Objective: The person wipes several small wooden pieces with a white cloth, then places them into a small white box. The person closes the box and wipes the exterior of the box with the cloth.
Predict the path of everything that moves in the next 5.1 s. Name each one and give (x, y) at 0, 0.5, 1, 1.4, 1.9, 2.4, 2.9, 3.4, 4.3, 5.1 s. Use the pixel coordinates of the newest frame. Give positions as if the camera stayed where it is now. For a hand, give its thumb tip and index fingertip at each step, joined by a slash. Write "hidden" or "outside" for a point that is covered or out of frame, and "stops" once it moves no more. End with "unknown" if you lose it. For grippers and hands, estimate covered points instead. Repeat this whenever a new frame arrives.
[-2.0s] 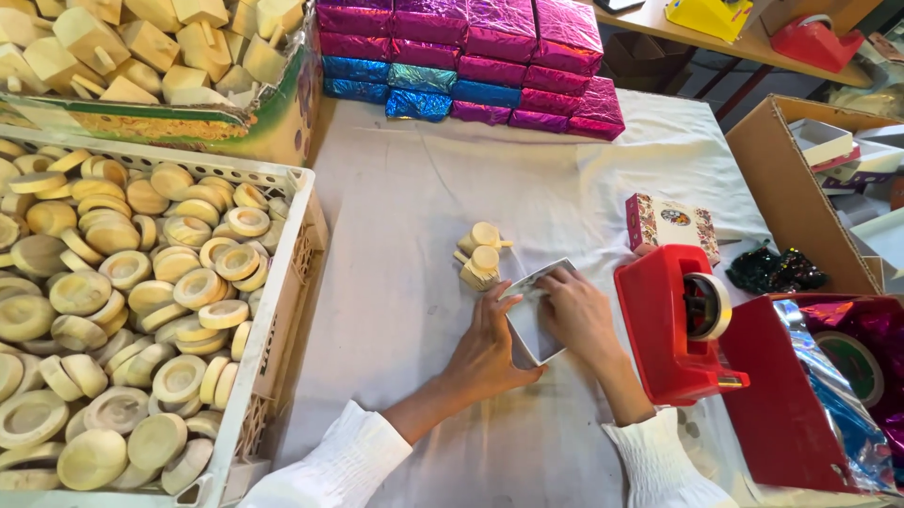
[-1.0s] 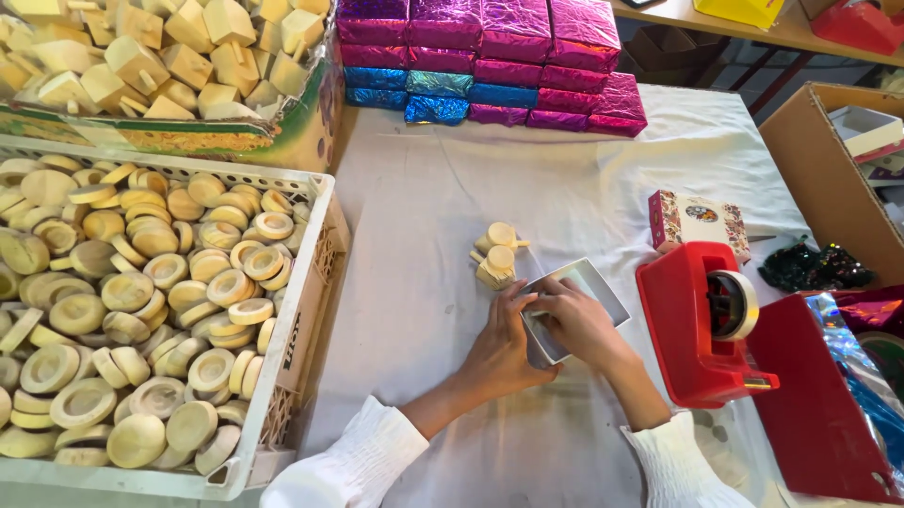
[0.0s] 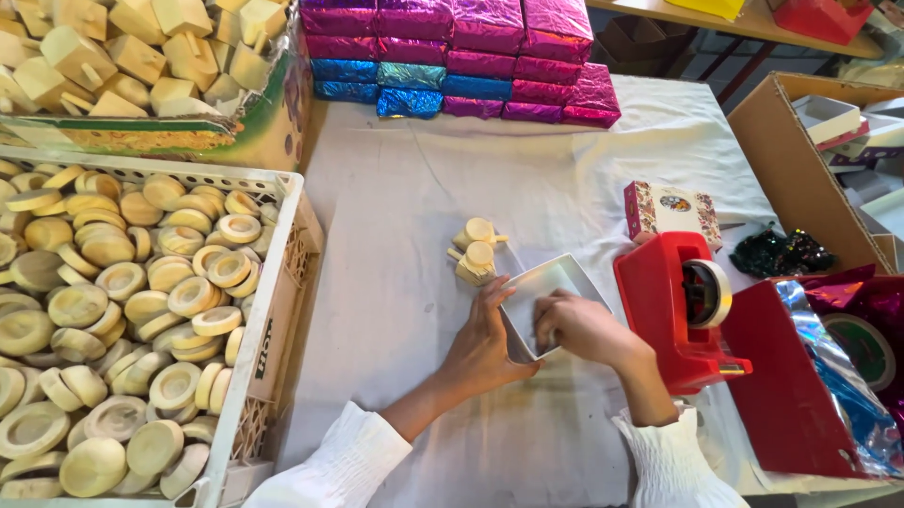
small white box: (551, 308) (553, 306) (547, 306) (554, 304) (540, 290) (543, 297) (539, 301) (534, 299) (533, 300) (542, 298)
white cloth: (545, 339) (523, 300) (560, 304) (535, 342) (541, 277) (511, 305) (529, 312) (528, 290) (533, 292) (518, 324)
left hand: (542, 366)/(508, 286) (542, 364)/(513, 288) (543, 360)/(512, 289) (540, 360)/(509, 285) (522, 334)/(509, 273) (531, 351)/(494, 260) stops
right hand: (558, 336)/(545, 341) (536, 304)/(519, 299) (564, 298)/(572, 295) (525, 319)/(524, 320) (551, 286)/(551, 271) (509, 306)/(498, 292) (548, 316)/(526, 311) (541, 290)/(524, 278) (537, 304)/(532, 291) (525, 330)/(512, 322)

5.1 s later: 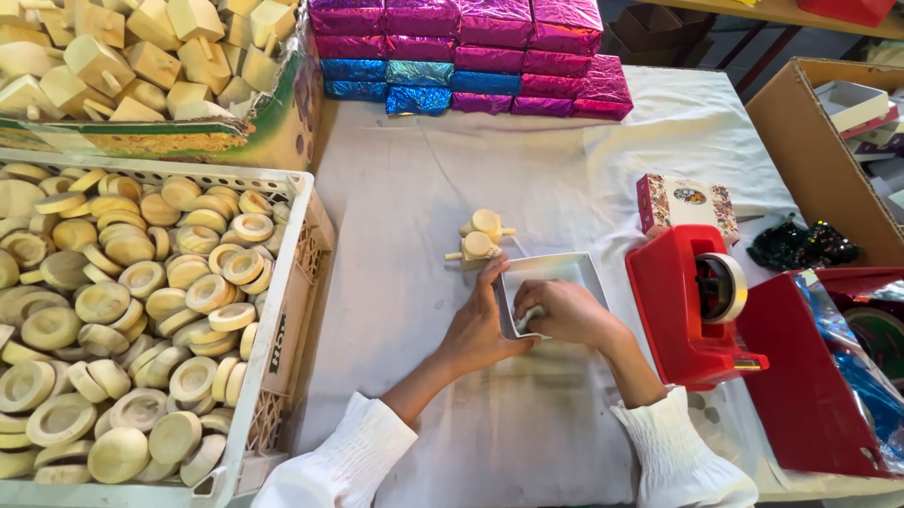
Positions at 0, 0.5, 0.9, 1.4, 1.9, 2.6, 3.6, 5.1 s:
white cloth: (528, 319) (523, 308) (530, 285) (542, 311) (522, 292) (519, 295) (600, 256) (576, 286)
wooden spinning top: (476, 257) (476, 257) (476, 257) (476, 257) (476, 257) (476, 257) (493, 250) (463, 243)
left hand: (536, 343)/(502, 259) (538, 345)/(506, 260) (537, 342)/(507, 261) (538, 343)/(506, 261) (537, 341)/(507, 262) (538, 342)/(505, 257) (486, 270)/(491, 244) (450, 251)/(443, 244)
right hand: (535, 325)/(522, 317) (541, 315)/(523, 304) (545, 291)/(528, 275) (552, 317)/(546, 303) (529, 299)/(512, 284) (530, 300)/(511, 282) (622, 239)/(608, 234) (576, 258)/(591, 259)

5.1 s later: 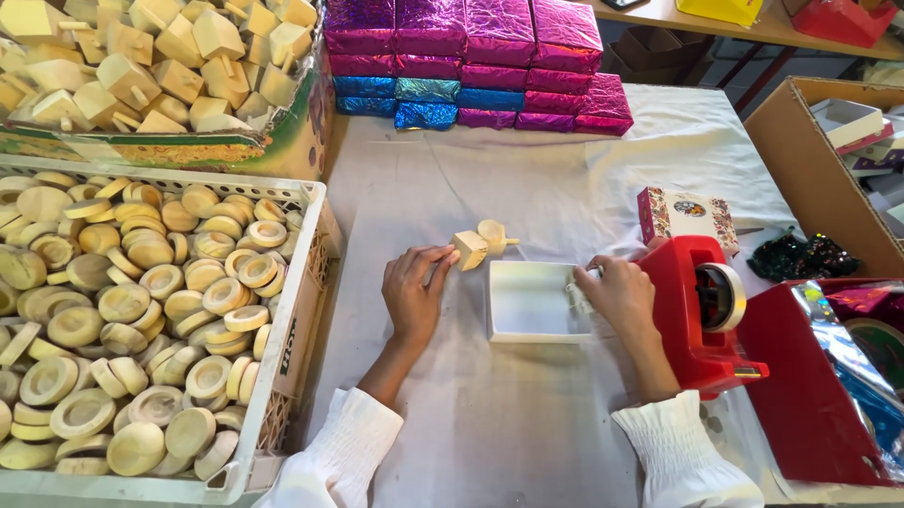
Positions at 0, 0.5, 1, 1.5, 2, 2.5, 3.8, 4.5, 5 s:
white cloth: (579, 294) (549, 309) (558, 302) (546, 314) (529, 312) (542, 308) (597, 269) (573, 289) (570, 295)
wooden spinning top: (468, 250) (510, 274) (526, 280) (512, 292) (502, 288) (505, 287) (522, 295) stops
wooden spinning top: (493, 241) (493, 241) (493, 241) (493, 241) (493, 241) (493, 241) (493, 241) (549, 253) (532, 275)
left hand: (455, 257)/(448, 250) (507, 306)/(507, 300) (521, 321)/(508, 285) (517, 351)/(487, 253) (515, 348)/(485, 257) (517, 346)/(487, 255) (487, 256)/(475, 213) (552, 276)/(540, 243) (547, 307)/(557, 236)
right hand: (579, 266)/(594, 267) (533, 272)/(527, 266) (534, 278)/(544, 272) (526, 294)/(529, 275) (512, 291)/(519, 275) (522, 307)/(526, 279) (600, 237)/(602, 245) (567, 256)/(576, 254) (555, 268)/(566, 266)

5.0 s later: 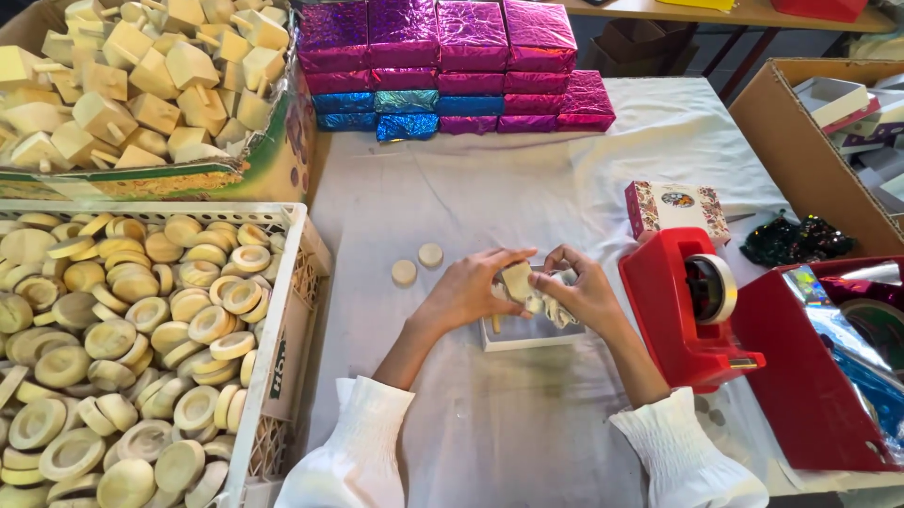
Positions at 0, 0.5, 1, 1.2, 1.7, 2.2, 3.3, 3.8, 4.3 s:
white cloth: (554, 301) (545, 284) (579, 270) (603, 264) (616, 274) (612, 273) (608, 274) (605, 275) (598, 275)
wooden spinning top: (517, 281) (528, 272) (540, 281) (549, 302) (556, 304) (556, 304) (558, 308) stops
left hand: (529, 315)/(533, 243) (540, 304)/(538, 223) (551, 309)/(551, 237) (558, 325)/(566, 264) (546, 307)/(545, 285) (537, 304)/(549, 282) (551, 316)/(559, 287) (557, 327)/(567, 292) (564, 329)/(567, 291)
right hand: (536, 274)/(548, 271) (552, 252)/(530, 248) (562, 253)/(578, 263) (612, 237)/(612, 258) (643, 239)/(626, 268) (636, 239)/(623, 272) (628, 241)/(617, 273) (626, 241)/(615, 272) (617, 241)/(605, 268)

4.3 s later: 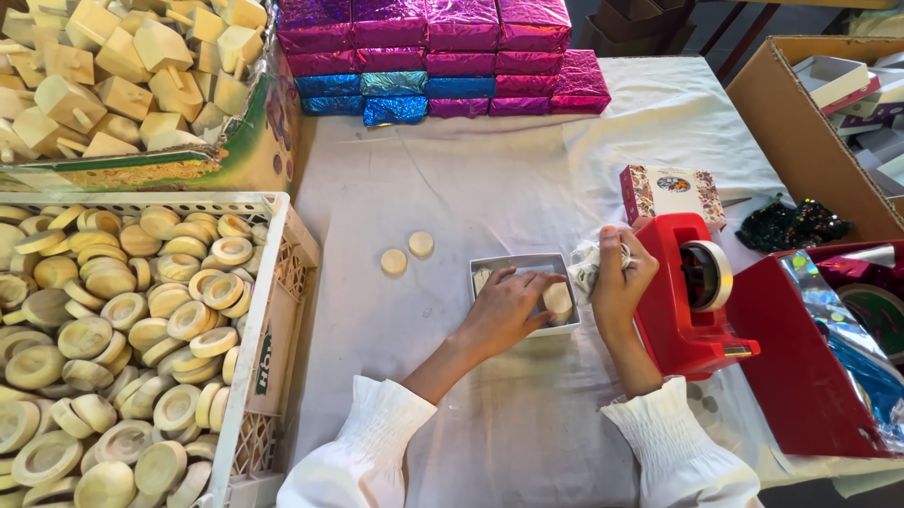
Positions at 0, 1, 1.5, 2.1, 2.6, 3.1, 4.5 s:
white cloth: (592, 262) (524, 262) (523, 260) (529, 265) (534, 262) (599, 252) (539, 251)
small wooden disc: (394, 261) (394, 261) (394, 261) (394, 261) (394, 261) (394, 261) (500, 256)
small wooden disc: (421, 244) (517, 255) (507, 259) (512, 257) (514, 262) (510, 276) hidden
left hand: (557, 317)/(561, 279) (510, 269)/(526, 220) (515, 267)/(514, 208) (524, 269)/(515, 222) (532, 284)/(525, 218) (516, 293)/(520, 244) (499, 272)/(505, 223)
right hand: (611, 228)/(599, 255) (517, 260)/(514, 225) (523, 251)/(515, 233) (540, 244)/(525, 232) (547, 242)/(533, 234) (643, 234)/(635, 232) (553, 248)/(536, 238)

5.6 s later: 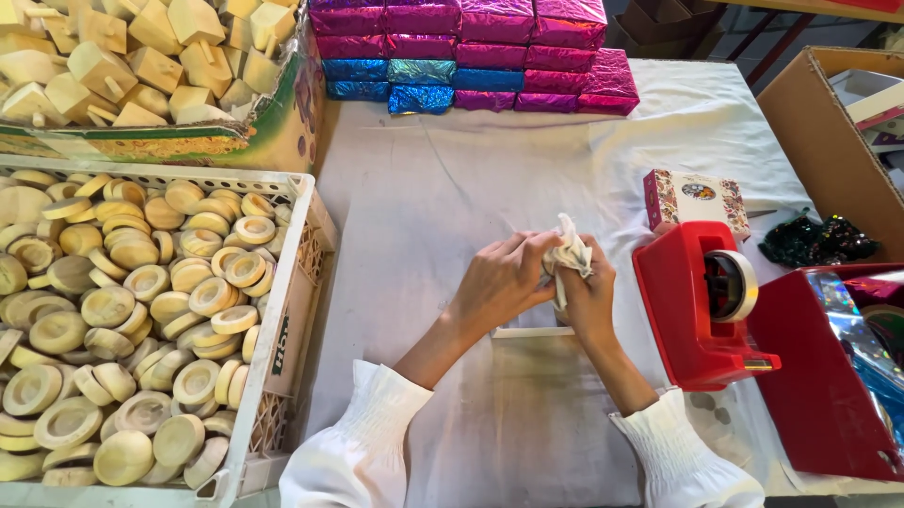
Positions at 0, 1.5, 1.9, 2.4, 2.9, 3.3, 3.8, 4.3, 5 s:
white cloth: (568, 257) (612, 250) (610, 250) (605, 249) (594, 256) (561, 262) (600, 194) (653, 212) (669, 172)
small wooden disc: (548, 262) (530, 310) stops
left hand: (558, 279)/(556, 241) (527, 315)/(547, 284) (518, 307)/(519, 310) (511, 308)/(524, 318) (545, 257)/(538, 230) (550, 270)/(538, 243) (527, 227)/(526, 213) (510, 223)/(516, 214) (513, 226)/(519, 217)
right hand: (557, 258)/(558, 242) (619, 238)/(628, 225) (617, 240)/(624, 225) (613, 239)/(618, 228) (603, 246)/(607, 224) (562, 263)/(560, 234) (610, 195)/(620, 180) (631, 223)/(687, 209) (662, 191)/(693, 188)

